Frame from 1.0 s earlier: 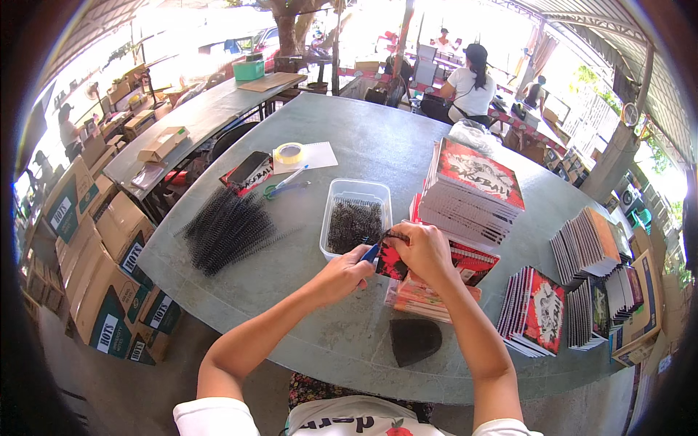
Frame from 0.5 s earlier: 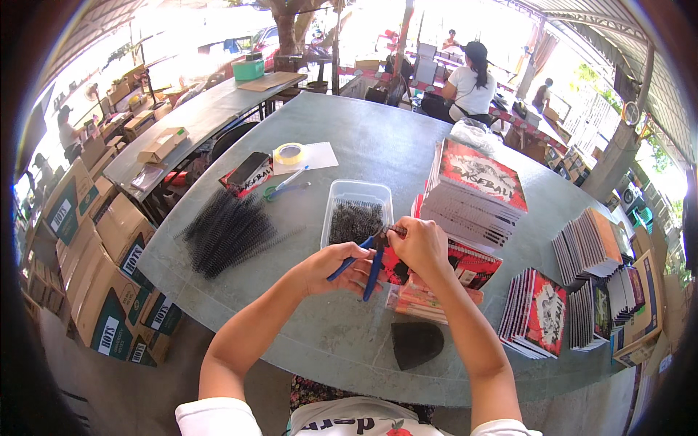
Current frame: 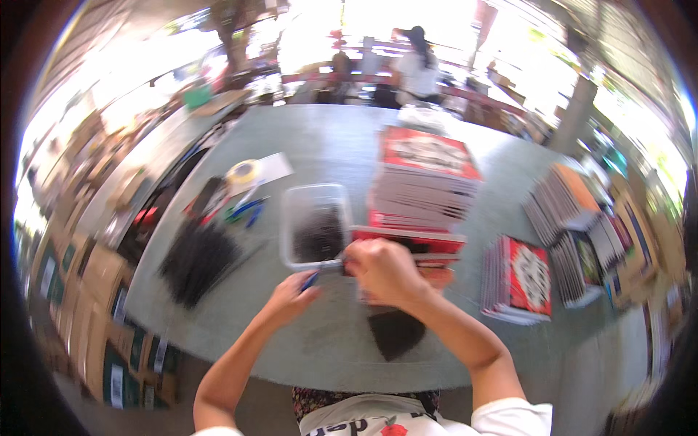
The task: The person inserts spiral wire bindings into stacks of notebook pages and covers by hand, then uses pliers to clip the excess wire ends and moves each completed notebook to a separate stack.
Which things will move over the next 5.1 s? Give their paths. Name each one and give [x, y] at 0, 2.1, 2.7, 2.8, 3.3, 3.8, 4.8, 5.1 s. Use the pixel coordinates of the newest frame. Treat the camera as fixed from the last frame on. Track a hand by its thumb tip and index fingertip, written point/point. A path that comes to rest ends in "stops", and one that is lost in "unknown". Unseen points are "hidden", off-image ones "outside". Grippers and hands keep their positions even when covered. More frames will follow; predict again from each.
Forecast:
blue-handled pliers: [311, 280] [281, 304] stops
black rubber pad: [396, 332] [396, 332] [396, 332] [396, 332] [396, 332] [396, 332] [402, 333] [365, 273]
red baseball notebook: [420, 263] [527, 275] stops
red baseball notebook: [420, 242] [401, 256] [405, 255] [405, 255] [395, 259] [392, 261] [405, 255] [404, 248]
left hand: [317, 291]/[313, 274] [281, 237]/[278, 225] [347, 252]/[345, 244] [349, 254]/[349, 247] [337, 249]/[334, 238] [341, 261]/[338, 257] [386, 307]/[383, 293] [348, 281]/[345, 257]
right hand: [358, 261]/[357, 253] [361, 245]/[366, 242] [361, 246]/[360, 240] [361, 245]/[361, 239] [362, 251]/[356, 246] [364, 258]/[352, 251] [355, 246]/[354, 237] [405, 242]/[408, 236]

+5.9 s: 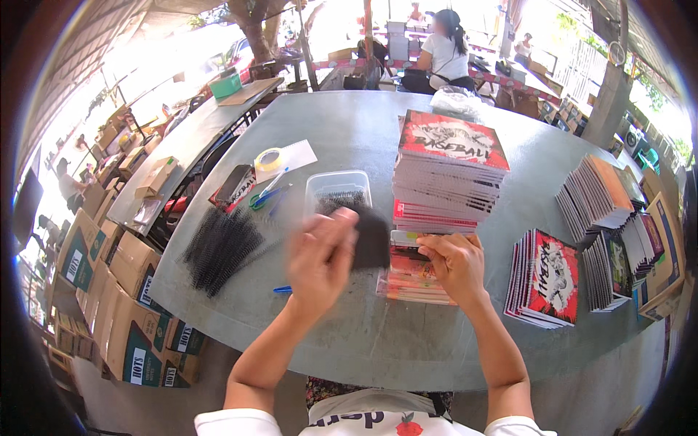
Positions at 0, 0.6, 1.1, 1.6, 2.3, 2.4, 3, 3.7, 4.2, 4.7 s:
black rubber pad: [368, 239] [405, 269] [419, 270] [431, 270] [455, 268] [447, 254] [428, 319] stops
red baseball notebook: [412, 251] [421, 245] [430, 245] [425, 239] [415, 249] [416, 251] [411, 254] [411, 258] [416, 259] [430, 239]
black spiral wire coil: [377, 232] [387, 226] [417, 226] [421, 223] [409, 230] [404, 232] [408, 243] [408, 247] [412, 249] hidden
left hand: [354, 242]/[358, 224] [389, 256]/[400, 242] [410, 253]/[423, 237] [417, 246]/[426, 230] [446, 238]/[459, 218] [442, 253]/[457, 234] [468, 261]/[469, 246] [469, 255]/[466, 248] [476, 267]/[475, 252] [426, 274]/[421, 245]
right hand: [422, 249]/[422, 242] [436, 253]/[432, 240] [460, 248]/[455, 244] [461, 247]/[455, 240] [478, 242]/[458, 245] [478, 243]/[458, 245] [463, 260]/[463, 248] [469, 259]/[471, 246] [469, 265]/[470, 256] [470, 230]/[466, 221]

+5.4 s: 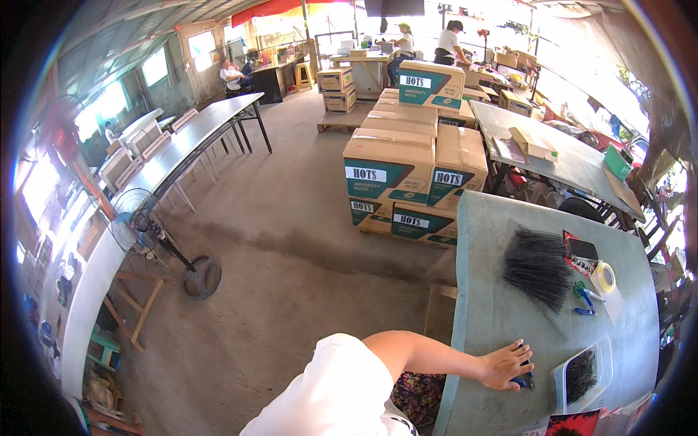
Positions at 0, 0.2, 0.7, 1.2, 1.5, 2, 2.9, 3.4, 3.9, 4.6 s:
blue-handled pliers: [523, 380] [523, 380] [523, 380] [523, 380] [523, 384] [532, 386] [576, 409] [581, 402] [560, 379] [547, 384]
red baseball notebook: [574, 425] [574, 425] [573, 426] [571, 428] [572, 430] outside outside outside outside hidden
left hand: [514, 392]/[530, 365] [513, 391]/[528, 365] [513, 392]/[528, 367] [512, 393]/[527, 367] [512, 394]/[526, 371] [520, 395]/[528, 380] [558, 413]/[558, 406] [576, 396]/[564, 415] [544, 385]/[544, 381] [532, 380]/[544, 369]
right hand: [576, 413]/[580, 405] [576, 412]/[580, 406] [576, 416]/[581, 410] [576, 423]/[582, 417] [576, 430]/[582, 425] unknown

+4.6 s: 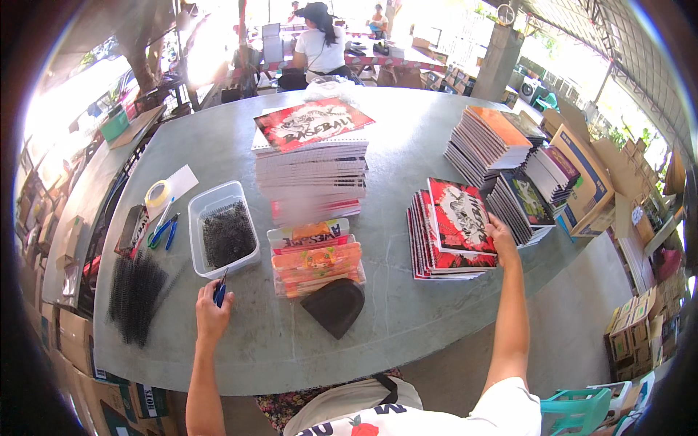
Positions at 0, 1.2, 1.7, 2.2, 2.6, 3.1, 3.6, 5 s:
blue-handled pliers: [220, 291] [208, 311] [208, 311] [208, 308] [194, 309] [179, 321] stops
red baseball notebook: [314, 122] [314, 122] [322, 121] [316, 117] [324, 127] [269, 155] [298, 219] [302, 213]
red baseball notebook: hidden hidden hidden hidden [338, 143] [277, 205] [304, 237] [300, 240]
left hand: [228, 296]/[217, 283] [215, 316]/[194, 305] [218, 316]/[197, 308] [208, 315]/[199, 308] [205, 308]/[190, 297] [237, 225]/[227, 202] [280, 254]/[251, 219] [116, 257]/[114, 249]
right hand: [485, 230]/[482, 218] [353, 185]/[353, 156] [307, 166]/[298, 140] [276, 147]/[265, 137] [336, 173]/[309, 160] [353, 196]/[361, 166] [335, 210]/[342, 196] [250, 262]/[258, 244]

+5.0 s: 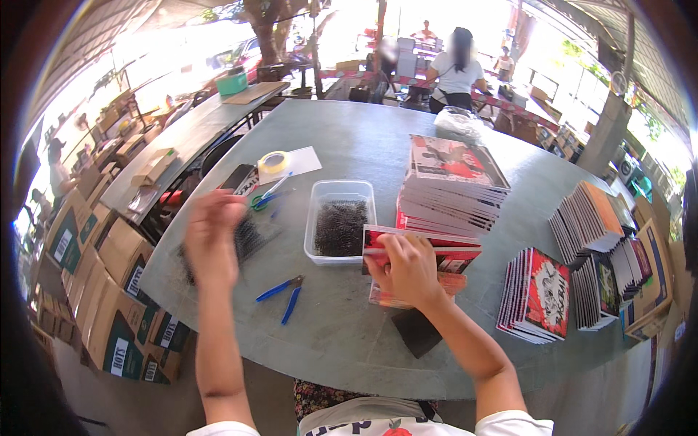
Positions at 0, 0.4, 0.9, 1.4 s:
black spiral wire coil: [246, 223] [341, 259] [308, 255] [293, 256]
left hand: [238, 209]/[237, 201] [359, 251]/[353, 245] [352, 247]/[348, 237] [344, 240]/[347, 232]
right hand: [368, 263]/[383, 250] [367, 247]/[377, 238] [369, 249]/[368, 241] [367, 245]/[364, 239]

